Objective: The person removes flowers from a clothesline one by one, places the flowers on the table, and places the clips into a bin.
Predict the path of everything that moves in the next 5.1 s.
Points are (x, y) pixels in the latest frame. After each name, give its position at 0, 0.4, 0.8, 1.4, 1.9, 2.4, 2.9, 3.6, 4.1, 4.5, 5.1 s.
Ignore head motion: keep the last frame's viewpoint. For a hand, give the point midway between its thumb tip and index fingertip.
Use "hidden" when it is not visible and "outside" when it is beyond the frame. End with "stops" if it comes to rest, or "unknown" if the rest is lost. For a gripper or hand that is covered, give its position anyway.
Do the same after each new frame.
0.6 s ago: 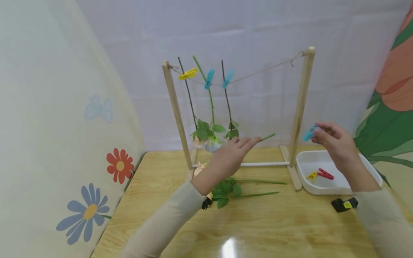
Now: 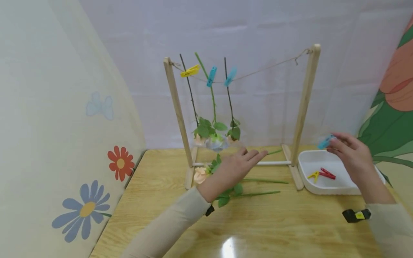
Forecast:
peach rose with green stem: (235, 163) (238, 168) (237, 170) (238, 172) (238, 175) (239, 178) (238, 180) (239, 186) stops
light blue clothespin: (326, 142) (337, 145) (338, 149) (340, 153) (344, 158) (346, 163) (346, 166) (333, 170) stops
left hand: (242, 155) (244, 161) (245, 164) (248, 169) (248, 175) (249, 179) (251, 182) (253, 181) (246, 170) (240, 160) (231, 147)
right hand: (315, 137) (327, 140) (328, 143) (326, 148) (328, 152) (330, 156) (329, 161) (327, 156) (320, 151) (311, 145) (298, 137)

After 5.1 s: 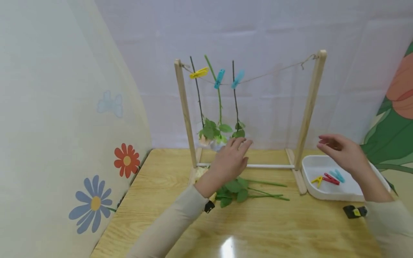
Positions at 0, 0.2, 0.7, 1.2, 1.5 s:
left hand: (236, 148) (234, 143) (228, 127) (224, 116) (224, 110)
right hand: (303, 141) (298, 136) (287, 125) (274, 108) (265, 98)

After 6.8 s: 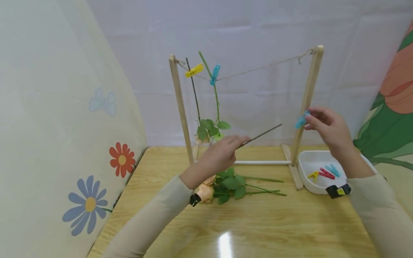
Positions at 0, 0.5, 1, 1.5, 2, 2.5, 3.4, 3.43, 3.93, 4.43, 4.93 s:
pink rose with dark stem: (239, 146) (240, 157) (241, 167) (241, 177) (241, 182) (241, 184) (239, 190) (238, 190) (240, 191) (240, 193) (240, 196)
light blue clothespin: (303, 120) (312, 128) (320, 133) (327, 137) (331, 141) (336, 145) (348, 166) (349, 166) (348, 178) stops
left hand: (228, 145) (230, 156) (234, 165) (237, 177) (241, 181) (239, 183) (236, 190) (236, 190) (236, 191) (230, 186) (226, 174)
right hand: (290, 115) (300, 124) (307, 129) (316, 132) (319, 136) (322, 140) (333, 158) (333, 159) (336, 160) unknown

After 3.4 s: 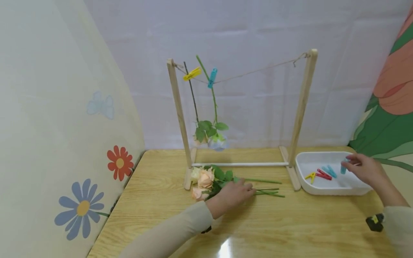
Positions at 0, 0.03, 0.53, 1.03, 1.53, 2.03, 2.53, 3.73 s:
light blue clothespin: (344, 166) (345, 167) (344, 178) (344, 178) (344, 178) (344, 178) (344, 178) hidden
left hand: (234, 191) (234, 192) (234, 193) (229, 188) (224, 176) (217, 161) (212, 149) (199, 112)

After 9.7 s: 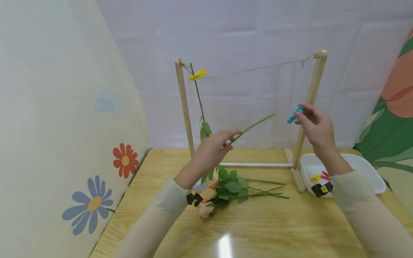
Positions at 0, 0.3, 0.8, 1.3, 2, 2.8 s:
pale blue rose: hidden (231, 151) (232, 157) (232, 167) (236, 173) (235, 179)
teal clothespin: hidden (303, 119) (315, 125) (324, 130) (332, 138) (337, 144)

